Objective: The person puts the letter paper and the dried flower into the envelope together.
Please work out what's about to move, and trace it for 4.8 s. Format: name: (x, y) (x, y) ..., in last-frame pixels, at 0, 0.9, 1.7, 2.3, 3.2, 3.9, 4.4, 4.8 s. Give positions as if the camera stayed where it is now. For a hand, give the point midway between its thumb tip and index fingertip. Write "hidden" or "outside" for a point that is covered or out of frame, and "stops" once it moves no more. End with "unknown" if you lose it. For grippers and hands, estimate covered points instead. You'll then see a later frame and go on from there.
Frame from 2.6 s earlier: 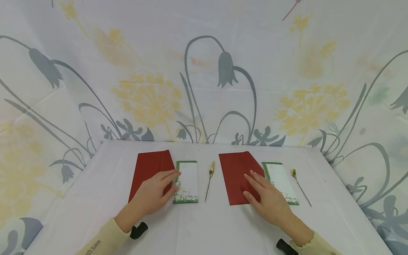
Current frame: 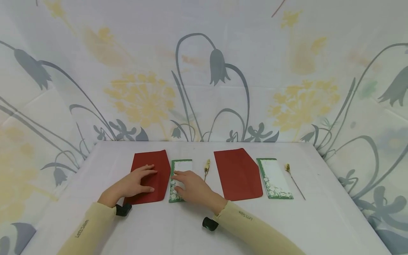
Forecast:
right hand: (175, 182) (161, 190) unknown

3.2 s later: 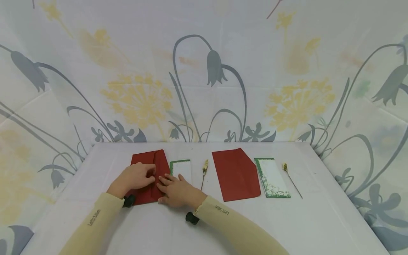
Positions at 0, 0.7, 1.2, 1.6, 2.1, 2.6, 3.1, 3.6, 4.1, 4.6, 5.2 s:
right hand: (160, 193) (164, 188) (176, 172) (187, 169) (186, 175) (185, 176) (186, 174) (184, 175) (183, 174) (188, 174) (190, 171)

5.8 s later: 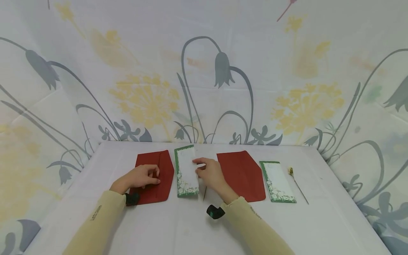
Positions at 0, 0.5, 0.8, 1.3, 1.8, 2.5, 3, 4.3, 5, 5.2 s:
green-bordered letter paper: (186, 171) (179, 165) (174, 167) (171, 169) (169, 171) (167, 175) (167, 175) (163, 176) stops
right hand: (196, 165) (190, 161) (183, 163) (181, 166) (178, 167) (175, 172) (175, 172) (168, 174) stops

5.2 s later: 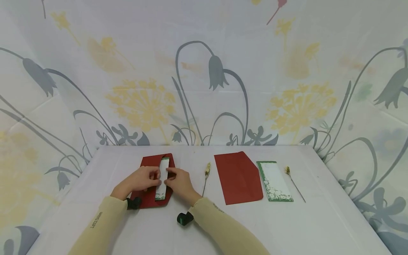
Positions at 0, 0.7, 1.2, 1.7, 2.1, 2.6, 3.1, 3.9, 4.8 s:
right hand: (168, 174) (168, 176) (165, 176) (164, 177) (167, 174) (173, 170) (180, 167) (194, 165) (211, 171)

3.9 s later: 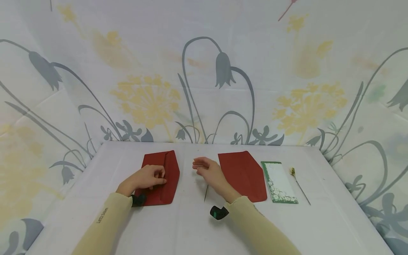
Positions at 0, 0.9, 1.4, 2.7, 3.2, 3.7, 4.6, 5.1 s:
dried yellow flower: (209, 178) (209, 178) (209, 178) (209, 175) (209, 175) (206, 177) (200, 181) (192, 177)
right hand: (198, 164) (214, 170) (210, 176) (209, 171) (209, 171) (206, 174) (199, 174) (190, 173)

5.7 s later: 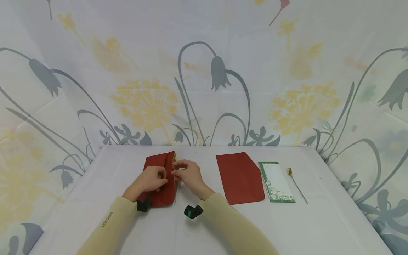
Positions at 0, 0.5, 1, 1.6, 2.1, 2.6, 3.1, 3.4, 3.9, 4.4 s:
dried yellow flower: (175, 172) (169, 174) (169, 176) (167, 177) (166, 178) (165, 176) hidden hidden hidden hidden
right hand: (175, 167) (172, 169) (170, 170) (169, 168) (169, 171) (169, 175) (173, 179) (176, 179) (183, 175) (198, 170)

